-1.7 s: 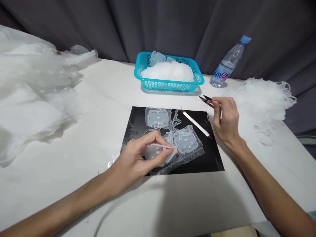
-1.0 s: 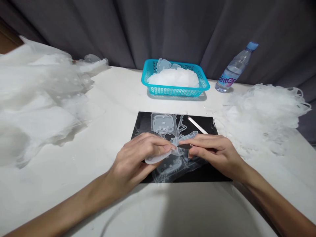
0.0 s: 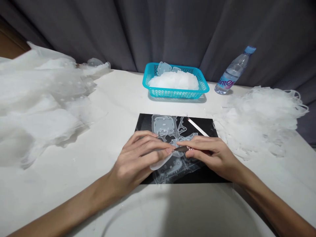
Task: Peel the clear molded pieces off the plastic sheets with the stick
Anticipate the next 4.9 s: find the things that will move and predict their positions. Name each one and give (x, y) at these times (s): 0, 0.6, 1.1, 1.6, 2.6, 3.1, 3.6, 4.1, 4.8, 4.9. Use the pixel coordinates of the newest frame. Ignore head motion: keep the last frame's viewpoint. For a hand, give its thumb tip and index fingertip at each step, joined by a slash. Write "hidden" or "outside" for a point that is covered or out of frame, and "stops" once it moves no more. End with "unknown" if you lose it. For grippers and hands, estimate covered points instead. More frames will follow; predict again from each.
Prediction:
pink thread snips: (186, 148) (185, 148) (186, 149) (186, 148) (186, 147) (192, 142) (188, 151) (205, 127) (210, 118) (208, 118)
clear plastic sheet of molded pieces: (172, 144) (172, 143) (173, 143) (173, 143) (174, 142) (174, 143) (175, 142) (180, 144) stops
left hand: (165, 156)/(176, 155) (166, 156)/(176, 156) (167, 157)/(176, 155) (166, 157)/(174, 156) (166, 157)/(174, 156) (169, 158)/(174, 154) (165, 159)/(172, 155) (165, 157)/(173, 158) (169, 159)/(173, 165) (169, 158)/(172, 164)
right hand: (186, 153)/(176, 144) (186, 153)/(176, 143) (187, 154)/(176, 145) (187, 154)/(177, 145) (187, 151)/(177, 144) (184, 149)/(180, 144) (182, 158)/(183, 158) (196, 129)/(200, 139) (209, 119)/(210, 120) (208, 121)/(207, 121)

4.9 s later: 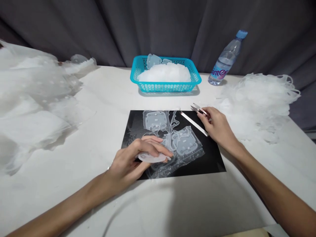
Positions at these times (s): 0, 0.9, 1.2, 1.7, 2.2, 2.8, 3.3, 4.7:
white flat stick: (195, 124) (195, 124) (195, 124) (195, 124) (195, 128) (221, 122) (210, 151) (209, 168)
clear plastic sheet of molded pieces: (169, 141) (169, 134) (169, 134) (166, 130) (164, 128) stops
left hand: (157, 155)/(158, 161) (167, 159)/(167, 137) (166, 158)/(169, 136) (160, 146)/(162, 132) (171, 173)/(180, 149) stops
right hand: (200, 114)/(199, 114) (225, 98)/(224, 103) (262, 88)/(276, 78) (203, 118)/(206, 115) (204, 136)/(207, 137) (191, 130)/(194, 131) (186, 148)/(181, 150) (187, 150)/(184, 155)

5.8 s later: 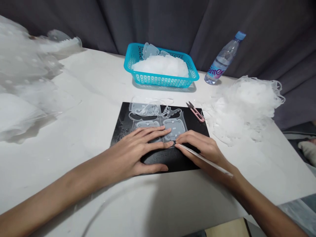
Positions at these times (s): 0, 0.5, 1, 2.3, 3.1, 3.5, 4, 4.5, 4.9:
white flat stick: (204, 160) (201, 161) (203, 161) (207, 147) (203, 155) (201, 164) (200, 164) (197, 166) (201, 163)
right hand: (182, 146)/(178, 148) (179, 145)/(175, 148) (179, 145)/(176, 147) (184, 144)/(180, 145) (179, 144)/(176, 142) (178, 145)/(178, 147) stops

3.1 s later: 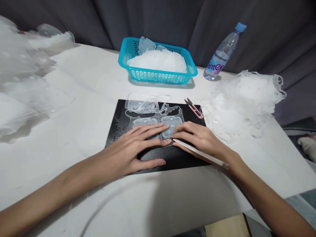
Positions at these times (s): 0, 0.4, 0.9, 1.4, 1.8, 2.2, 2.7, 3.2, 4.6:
white flat stick: (201, 153) (199, 162) (198, 162) (194, 165) (199, 161) (198, 157) (203, 133) (203, 153) (187, 164)
left hand: (163, 164)/(172, 142) (164, 168)/(172, 143) (164, 172)/(173, 143) (163, 171)/(172, 143) (163, 170)/(173, 143) (161, 170)/(173, 145) (161, 167)/(174, 142) (157, 148)/(164, 142) (175, 124)/(167, 134)
right hand: (176, 142)/(173, 140) (176, 143)/(175, 145) (175, 143)/(175, 145) (175, 142)/(174, 147) (176, 141)/(176, 146) (175, 143)/(170, 137) (183, 120)/(178, 119) (178, 147)/(170, 137) (176, 136)/(174, 136)

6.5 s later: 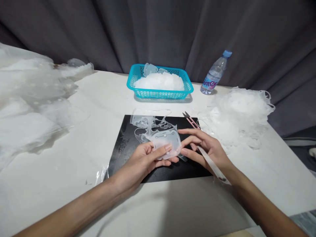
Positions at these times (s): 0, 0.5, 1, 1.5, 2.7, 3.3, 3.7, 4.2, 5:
white flat stick: (211, 163) (211, 161) (193, 161) (202, 154) (176, 132) (187, 121) (185, 133) (164, 134) (173, 118)
left hand: (174, 145)/(177, 148) (175, 146)/(175, 149) (178, 148)/(178, 156) (173, 146)/(174, 152) (172, 156)/(167, 157) (166, 146)/(166, 144) (166, 143)/(168, 148) (164, 156)/(161, 165) (164, 143)/(158, 145)
right hand: (181, 150)/(179, 133) (180, 152)/(179, 133) (181, 146)/(180, 134) (181, 148)/(178, 147) (165, 133)/(159, 128) (165, 131)/(163, 133) (166, 139)/(167, 137) (170, 136)/(168, 134) (168, 132)/(180, 134)

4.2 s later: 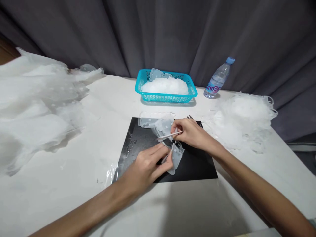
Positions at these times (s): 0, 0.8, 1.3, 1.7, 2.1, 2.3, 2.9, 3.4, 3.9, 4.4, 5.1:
white flat stick: (170, 135) (180, 120) (177, 129) (175, 125) (173, 120) (174, 122) (175, 129) (183, 115) (184, 133) (184, 132) (225, 112)
left hand: (171, 156)/(168, 164) (171, 144)/(165, 146) (169, 141)/(163, 144) (172, 143)/(170, 146) (166, 151)/(165, 155) (165, 141)/(160, 145) (177, 147)/(167, 145) (172, 146)/(166, 144) (170, 146)/(165, 144) (169, 144)/(167, 143) (166, 144)/(166, 139)
right hand: (176, 137)/(174, 136) (175, 133)/(186, 135) (172, 139)/(186, 141) (169, 140)/(176, 142) (181, 127)/(182, 130) (178, 127)/(184, 132) (176, 139)/(176, 142) (184, 127)/(181, 127) (180, 148)/(179, 146) (179, 144)/(179, 142) (220, 113)/(221, 110)

